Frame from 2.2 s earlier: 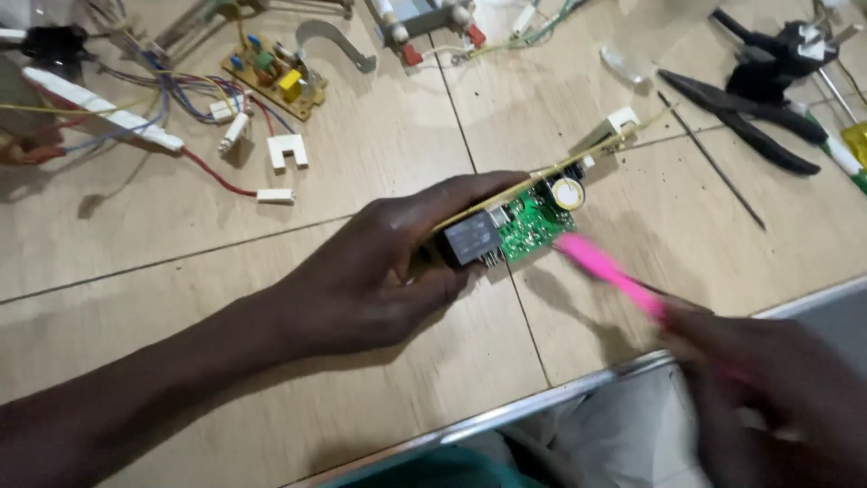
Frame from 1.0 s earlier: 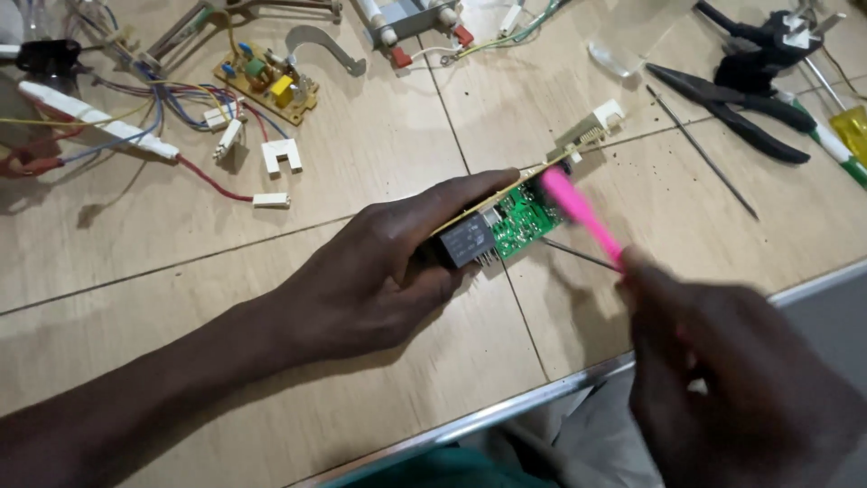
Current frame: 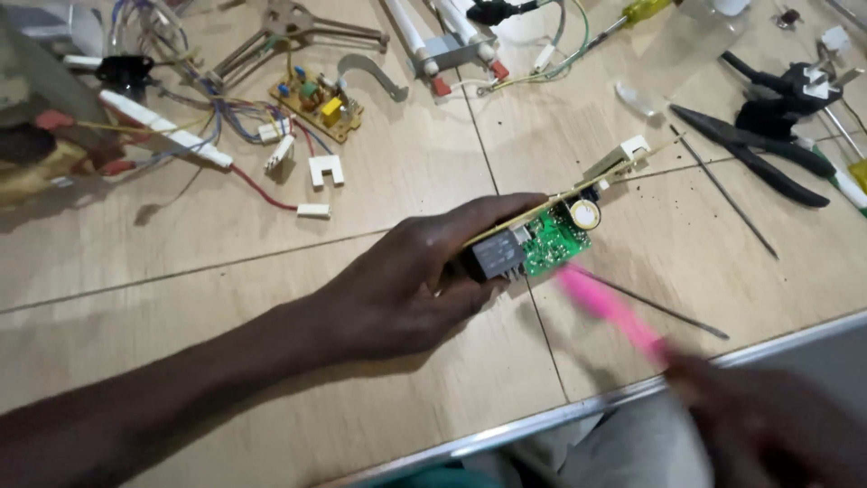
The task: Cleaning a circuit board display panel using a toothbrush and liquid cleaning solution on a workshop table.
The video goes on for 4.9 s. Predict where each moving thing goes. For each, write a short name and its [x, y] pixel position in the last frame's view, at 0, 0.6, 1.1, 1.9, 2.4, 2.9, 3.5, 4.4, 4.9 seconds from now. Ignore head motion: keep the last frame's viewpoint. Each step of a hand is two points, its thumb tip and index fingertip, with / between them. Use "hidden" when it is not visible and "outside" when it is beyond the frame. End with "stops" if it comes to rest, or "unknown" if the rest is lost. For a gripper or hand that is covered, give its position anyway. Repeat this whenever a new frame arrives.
yellow circuit board: [562, 217] [574, 209] [571, 208] [566, 202] [552, 185] [551, 190] [556, 195] [552, 200] [548, 179]
pink toothbrush: [650, 342] [574, 251] [589, 236] [608, 232] [549, 263] [631, 241] [673, 239] [550, 277] [528, 290]
left hand: [476, 286]/[550, 206] [506, 285]/[546, 203] [523, 272]/[549, 195] [513, 278]/[550, 201] [514, 262]/[539, 186] [516, 262]/[545, 175] [506, 268]/[545, 181] [512, 275]/[554, 189] [535, 265]/[553, 182]
right hand: [721, 396]/[665, 346] [627, 281]/[581, 265] [592, 274]/[599, 239] [625, 252]/[615, 237] [540, 312]/[557, 304] [650, 287]/[647, 246] [695, 281]/[675, 260] [552, 303]/[549, 324] [499, 325]/[497, 284]

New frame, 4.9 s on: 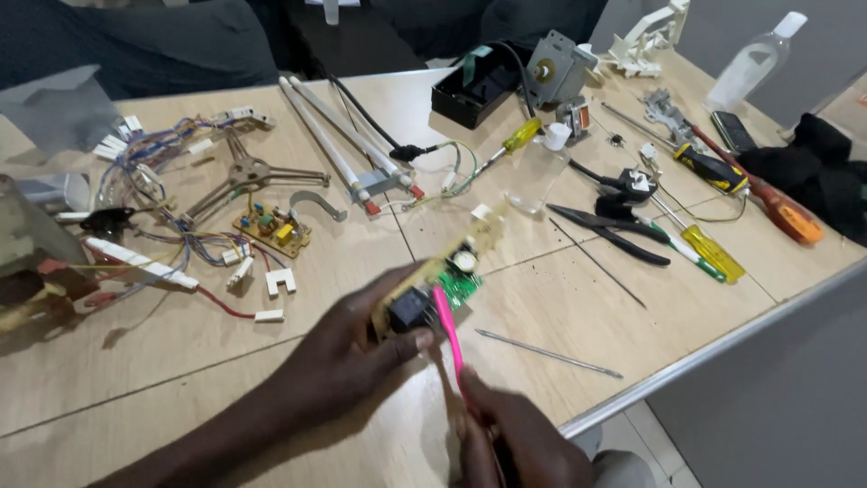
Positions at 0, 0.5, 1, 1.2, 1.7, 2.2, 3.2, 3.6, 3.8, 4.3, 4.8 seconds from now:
yellow circuit board: [440, 274] [450, 271] [434, 292] [389, 270] [353, 259] [362, 264] [392, 276] [395, 277] [389, 275] [396, 273] [397, 272]
pink toothbrush: [459, 366] [512, 353] [497, 336] [504, 376] [471, 388] [468, 402] [465, 383] [477, 366] [467, 368] [564, 334] [512, 315]
left hand: [436, 337]/[448, 276] [416, 328]/[439, 276] [394, 306]/[424, 278] [365, 318]/[435, 291] [339, 265]/[397, 277] [351, 270]/[405, 283] [347, 256]/[432, 298] [353, 257]/[438, 310] [345, 257]/[433, 301] [353, 256]/[446, 299] [352, 253]/[442, 294]
right hand: [438, 402]/[434, 365] [516, 389]/[514, 345] [501, 358]/[498, 317] [515, 388]/[514, 354] [510, 396]/[479, 372] [493, 406]/[470, 392] [479, 390]/[466, 376] [486, 377]/[477, 359] [482, 383]/[473, 359] [562, 352]/[568, 326] [517, 333]/[516, 320]

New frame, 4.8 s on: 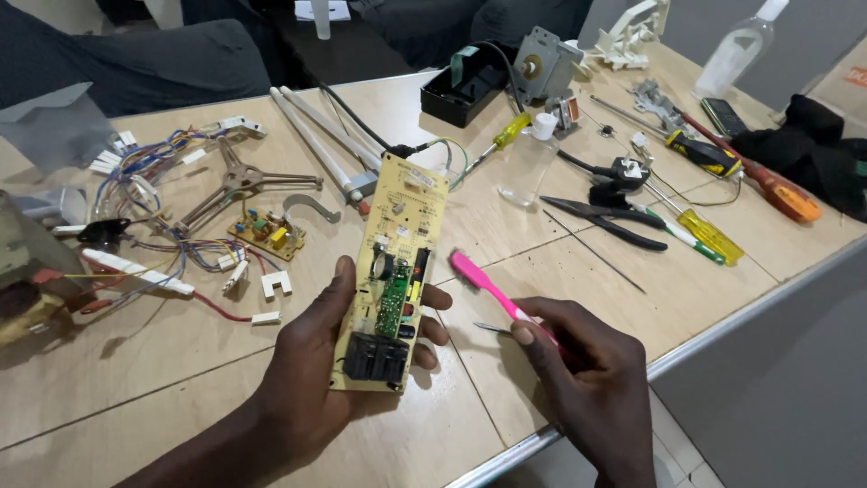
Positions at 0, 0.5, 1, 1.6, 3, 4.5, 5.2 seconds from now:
yellow circuit board: [393, 271] [394, 282] [412, 295] [419, 298] [433, 317] stops
pink toothbrush: [512, 309] [529, 288] [511, 251] [551, 217] [503, 316] stops
left hand: [347, 254]/[439, 292] [339, 256]/[451, 305] [369, 270]/[462, 329] [375, 273]/[465, 338] [395, 279]/[471, 366] stops
right hand: [518, 326]/[516, 314] [549, 314]/[542, 290] [524, 266]/[519, 244] [574, 236]/[564, 211] [523, 327]/[501, 309] stops

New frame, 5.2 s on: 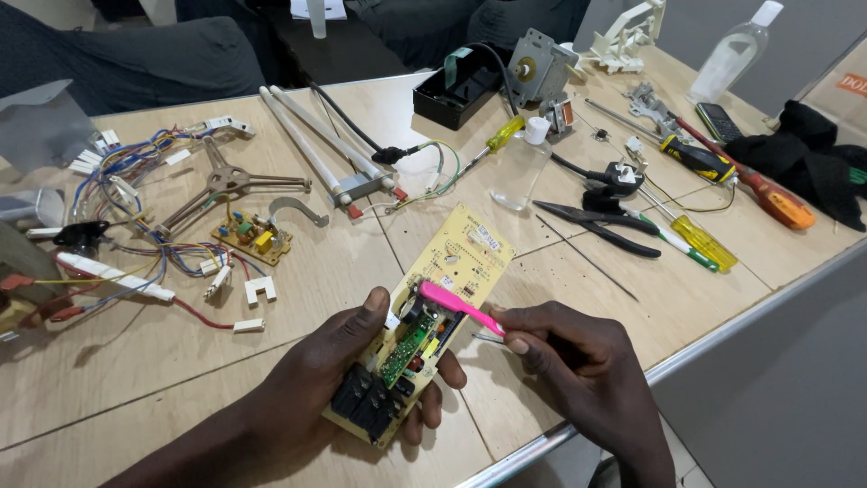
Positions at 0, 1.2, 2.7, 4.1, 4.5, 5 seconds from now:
yellow circuit board: [421, 325] [422, 326] [421, 326] [422, 322] [417, 322] [405, 307]
pink toothbrush: [490, 323] [490, 323] [491, 323] [491, 323] [513, 327] [469, 304]
left hand: [382, 288]/[457, 380] [381, 289]/[458, 380] [381, 289]/[458, 380] [380, 285]/[459, 377] [378, 284]/[454, 371] [363, 278]/[446, 355]
right hand: [513, 339]/[494, 320] [514, 338]/[495, 318] [514, 340]/[495, 319] [510, 338]/[493, 318] [530, 344]/[514, 320] [490, 331]/[476, 307]

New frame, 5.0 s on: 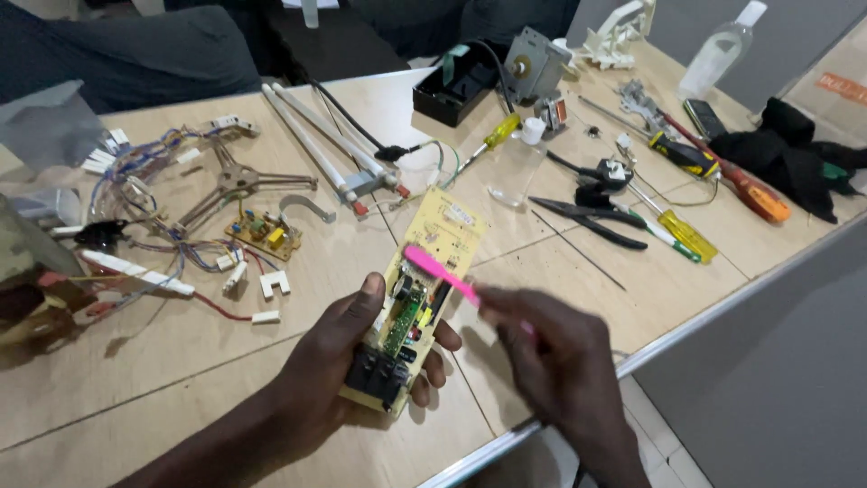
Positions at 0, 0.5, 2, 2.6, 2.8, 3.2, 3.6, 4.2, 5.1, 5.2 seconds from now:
yellow circuit board: [415, 298] [424, 305] [427, 306] [414, 296] [422, 297] [429, 298] [422, 296] [406, 281] [393, 284] [392, 285]
pink toothbrush: [471, 294] [588, 230] [513, 295] [590, 260] [493, 291] [485, 288] [507, 274] [525, 267] stops
small clear bottle with white cap: [518, 167] [518, 167] [518, 167] [518, 167] [518, 167] [518, 167] [518, 167] [518, 167] [469, 194] [472, 191]
left hand: [378, 272]/[452, 341] [386, 278]/[456, 354] [389, 277]/[455, 357] [374, 264]/[448, 324] [390, 271]/[458, 340] [392, 274]/[457, 348] [384, 271]/[455, 345] [362, 252]/[439, 274] [349, 248]/[435, 266] [350, 250]/[435, 268]
right hand: [491, 319]/[478, 297] [602, 247]/[603, 227] [548, 307]/[523, 303] [604, 272]/[600, 249] [523, 296]/[495, 278] [507, 294]/[489, 272] [534, 287]/[518, 293] [544, 238]/[540, 208] [480, 203]/[443, 172] [482, 200]/[448, 167]

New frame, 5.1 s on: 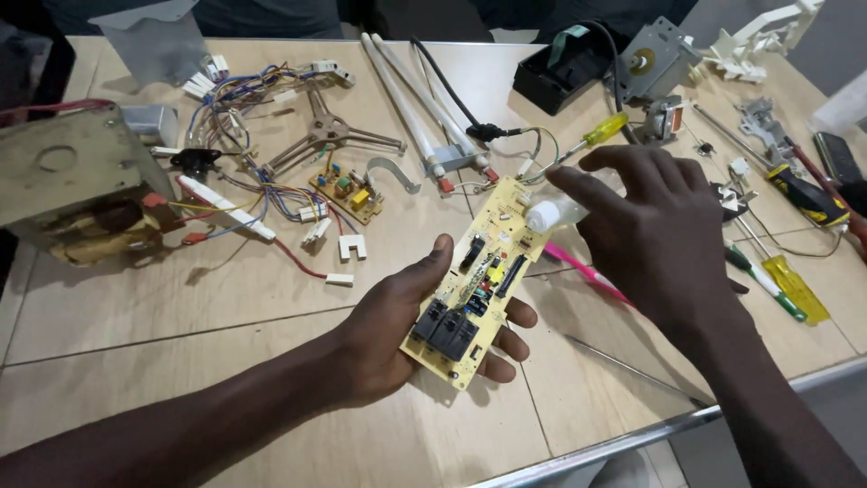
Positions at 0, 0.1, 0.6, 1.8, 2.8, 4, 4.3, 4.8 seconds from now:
yellow circuit board: [481, 281] [479, 281] [486, 282] [506, 292] [512, 296] [496, 291] [502, 287] [502, 287]
pink toothbrush: [603, 282] [603, 282] [603, 282] [575, 284] [615, 260] [602, 271] [601, 256] [575, 257]
small clear bottle with white cap: [583, 201] [591, 199] [621, 190] [630, 196] stops
left hand: [445, 233]/[527, 270] [445, 235]/[527, 273] [446, 234]/[531, 305] [474, 259]/[531, 318] [485, 253]/[532, 318] [464, 251]/[524, 342] [473, 247]/[529, 335] [468, 250]/[528, 334]
right hand: [585, 210]/[557, 170] [590, 208]/[565, 166] [601, 204]/[617, 169] [609, 314]/[590, 295] [666, 268]/[639, 275] [656, 287]/[623, 292] [639, 274]/[623, 263] [615, 287]/[588, 284]

